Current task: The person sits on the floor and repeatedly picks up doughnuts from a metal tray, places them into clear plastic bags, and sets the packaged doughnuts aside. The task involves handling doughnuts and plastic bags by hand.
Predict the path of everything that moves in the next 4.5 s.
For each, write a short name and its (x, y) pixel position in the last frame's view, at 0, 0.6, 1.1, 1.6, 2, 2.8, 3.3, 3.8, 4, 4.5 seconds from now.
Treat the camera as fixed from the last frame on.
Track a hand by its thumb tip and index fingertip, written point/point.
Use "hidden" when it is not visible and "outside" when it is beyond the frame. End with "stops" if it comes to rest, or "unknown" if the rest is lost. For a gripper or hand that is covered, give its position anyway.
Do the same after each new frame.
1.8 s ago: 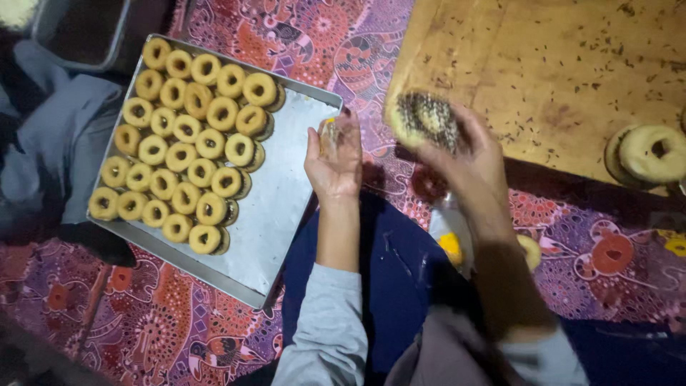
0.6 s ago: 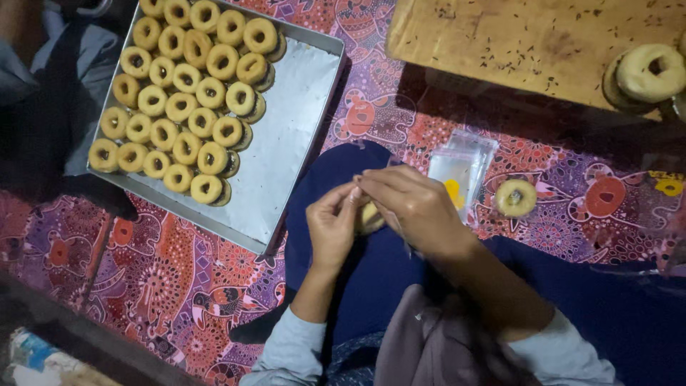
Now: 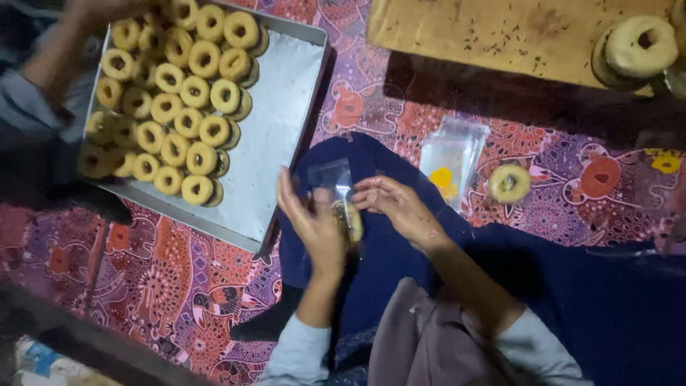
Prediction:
chocolate sprinkle doughnut: (346, 221) (343, 236) (398, 170) (522, 179) (523, 183) (524, 191) stops
clear plastic bag with yellow logo: (337, 202) (344, 230) (397, 175) (522, 177) (521, 182) (520, 190) stops
chocolate sprinkle doughnut: hidden hidden hidden hidden outside outside (657, 152) (526, 120) (522, 123) hidden
clear plastic bag with yellow logo: hidden hidden hidden (461, 159) (497, 142) (541, 99) (494, 89) (523, 111) (521, 108) (418, 195)
left hand: (320, 191)/(290, 173) (325, 203)/(333, 205) (382, 191)/(379, 191) (447, 161)/(450, 152) (499, 139)/(487, 101) (531, 68)/(523, 56) (484, 77)/(497, 68) (543, 151)/(540, 125) (537, 179)/(518, 153) (401, 208)/(404, 200)
right hand: (370, 196)/(361, 186) (355, 201)/(351, 198) (427, 171)/(433, 166) (531, 160)/(565, 149) (518, 127)/(518, 119) (652, 94)/(650, 113) (658, 161)/outside (523, 153)/(571, 109) (530, 160)/(571, 113) (424, 215)/(416, 198)

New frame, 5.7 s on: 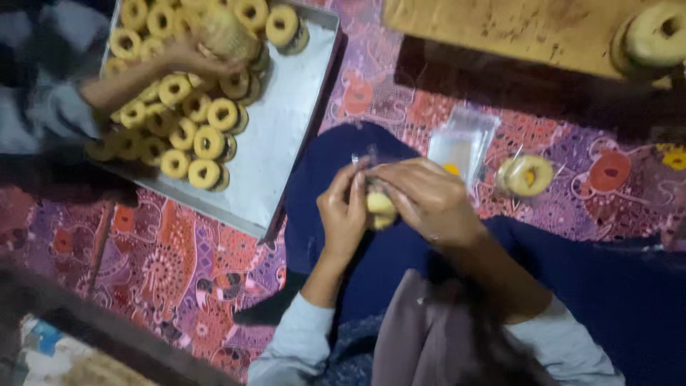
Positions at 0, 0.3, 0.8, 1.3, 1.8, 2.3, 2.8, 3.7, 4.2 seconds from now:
doughnut wrapped in plastic: hidden hidden hidden hidden (525, 177) (593, 238) hidden hidden hidden
chocolate sprinkle doughnut: (378, 206) (389, 210) (381, 210) (379, 181) (531, 163) (605, 229) hidden hidden hidden
clear plastic bag with yellow logo: (375, 193) (387, 204) (381, 196) (378, 181) (534, 161) (612, 226) hidden hidden hidden
clear plastic bag with yellow logo: hidden hidden hidden hidden hidden hidden (467, 137) (683, 96) (557, 42)
left hand: (359, 175)/(365, 163) (372, 184)/(377, 172) (334, 168)/(349, 167) (358, 178)/(356, 188) (522, 151)/(512, 155) (559, 206)/(562, 210) (465, 141)/(461, 142) (655, 128)/(665, 97) (527, 11)/(557, 17)
right hand: (398, 191)/(397, 178) (396, 153)/(395, 118) (395, 184)/(378, 177) (401, 174)/(406, 172) (551, 165)/(568, 147) (599, 232)/(621, 226) (594, 323)/(608, 315) (631, 145)/(664, 105) outside

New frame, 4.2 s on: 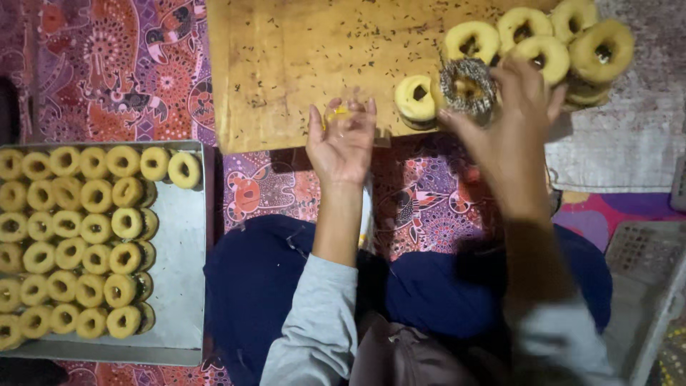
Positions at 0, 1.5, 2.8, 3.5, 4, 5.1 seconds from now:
chocolate sprinkle doughnut: (467, 88) (242, 310) (400, 202) (405, 210) (409, 216) (409, 216)
clear plastic bag with yellow logo: (345, 120) (255, 294) (398, 202) (404, 209) (409, 216) (409, 216)
chocolate sprinkle doughnut: (418, 96) (418, 96) (418, 96) (418, 96) (414, 84) (264, 294)
clear plastic bag with yellow logo: hidden hidden (353, 200) (372, 170) (321, 145) (257, 291)
left hand: (311, 108)/(334, 105) (242, 296)/(246, 285) (342, 207)/(339, 195) (369, 200)/(366, 192) (294, 133)/(296, 119) (238, 295)/(239, 284)
right hand: (438, 117)/(489, 72) (255, 257)/(233, 239) (413, 181)/(412, 179) (367, 193)/(366, 165) (392, 94)/(423, 57) (270, 282)/(265, 272)

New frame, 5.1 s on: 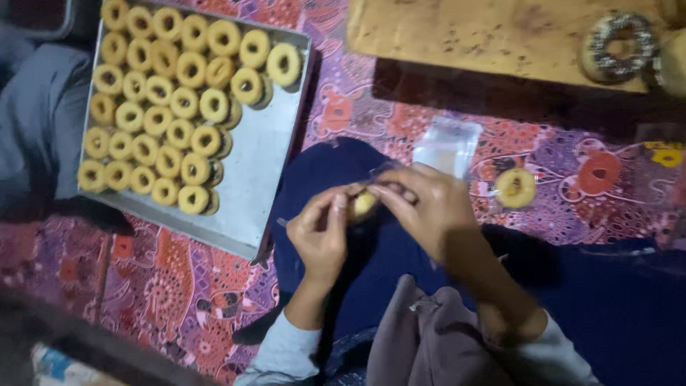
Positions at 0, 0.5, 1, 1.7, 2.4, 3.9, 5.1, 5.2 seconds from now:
chocolate sprinkle doughnut: (362, 204) (361, 211) (357, 208) (371, 197) hidden hidden (506, 199) (506, 199)
clear plastic bag with yellow logo: (364, 196) (361, 206) (359, 198) (368, 199) hidden hidden (503, 199) (503, 199)
chocolate sprinkle doughnut: hidden hidden hidden hidden hidden (558, 81) (343, 235) (345, 239)
clear plastic bag with yellow logo: hidden hidden hidden hidden (460, 149) (538, 66) (345, 225) (347, 231)
left hand: (344, 193)/(347, 184) (340, 197)/(344, 183) (327, 180)/(337, 173) (339, 194)/(342, 199) (472, 159)/(473, 151) (473, 54)/(535, 11) (333, 202)/(339, 195) (340, 211)/(343, 204)
right hand: (383, 191)/(380, 179) (361, 155)/(356, 135) (370, 185)/(355, 179) (393, 194)/(399, 191) (487, 141)/(495, 130) (529, 122)/(597, 63) (350, 222)/(337, 208) (347, 215)/(333, 194)

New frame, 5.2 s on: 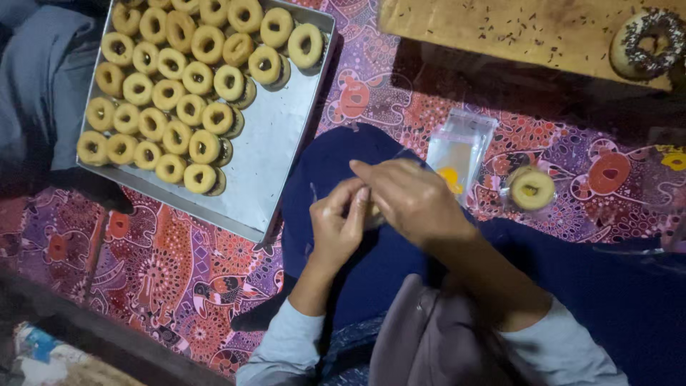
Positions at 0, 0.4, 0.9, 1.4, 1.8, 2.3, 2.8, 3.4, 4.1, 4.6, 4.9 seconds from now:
chocolate sprinkle doughnut: hidden hidden hidden (521, 195) (518, 192) outside hidden hidden hidden hidden hidden
clear plastic bag with yellow logo: hidden hidden hidden (521, 193) (517, 191) outside hidden hidden hidden hidden hidden
chocolate sprinkle doughnut: (532, 189) (532, 189) (532, 189) (536, 188) (548, 186) outside hidden hidden hidden hidden hidden
clear plastic bag with yellow logo: (527, 189) (527, 189) (527, 189) (535, 186) (545, 184) outside hidden hidden hidden hidden hidden
chocolate sprinkle doughnut: (373, 214) (390, 190) (370, 173) (530, 183) (522, 179) outside hidden hidden hidden hidden hidden
clear plastic bag with yellow logo: (371, 208) (388, 189) (368, 175) (531, 181) (524, 177) outside hidden hidden hidden hidden hidden
chocolate sprinkle doughnut: hidden hidden hidden hidden hidden hidden hidden hidden outside outside (659, 83)
clear plastic bag with yellow logo: hidden hidden hidden hidden hidden (466, 138) (579, 192) outside (647, 44) outside (653, 98)
left hand: (362, 188)/(364, 182) (371, 197)/(366, 186) (341, 174)/(343, 193) (521, 171)/(510, 174) (504, 187)/(504, 179) (441, 143)/(439, 129) (574, 202)/(607, 188) outside (576, 34)/(645, 24) outside/(682, 88) (621, 215)/(660, 195)
right hand: (374, 190)/(363, 167) (392, 209)/(389, 183) (401, 182)/(403, 187) (547, 185)/(553, 180) (535, 182)/(531, 169) outside (615, 220)/(658, 195) outside outside (670, 133)/outside (627, 144)/outside

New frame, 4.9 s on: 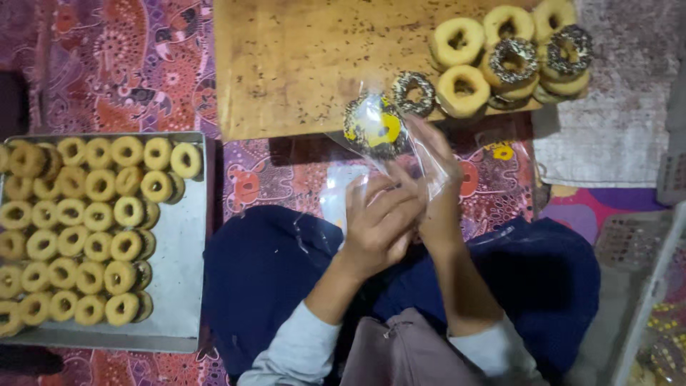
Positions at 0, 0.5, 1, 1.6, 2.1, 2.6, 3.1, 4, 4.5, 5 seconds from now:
chocolate sprinkle doughnut: (374, 125) (273, 289) (265, 282) (275, 277) (330, 226) (416, 199) stops
clear plastic bag with yellow logo: (381, 134) (268, 270) (262, 275) (273, 272) (329, 227) (416, 199) stops
chocolate sprinkle doughnut: (568, 49) (568, 49) (568, 49) (568, 49) (568, 49) (568, 49) (568, 49) (454, 125) (329, 165) (251, 290)
clear plastic bag with yellow logo: hidden hidden hidden hidden hidden (352, 187) (395, 143) (406, 105) (337, 171) (261, 280)
left hand: (417, 219)/(422, 197) (253, 261)/(256, 259) (253, 267)/(261, 259) (242, 264)/(249, 262) (306, 240)/(305, 236) (358, 196)/(356, 190) (397, 179)/(398, 172) (365, 89)/(392, 76) (362, 211)/(359, 191) (251, 271)/(254, 260)
right hand: (395, 166)/(407, 122) (271, 282)/(274, 279) (253, 254)/(230, 234) (282, 250)/(277, 246) (337, 224)/(342, 207) (375, 174)/(385, 160) (408, 182)/(404, 145) (442, 166)/(467, 130) (369, 189)/(357, 157) (264, 278)/(254, 266)

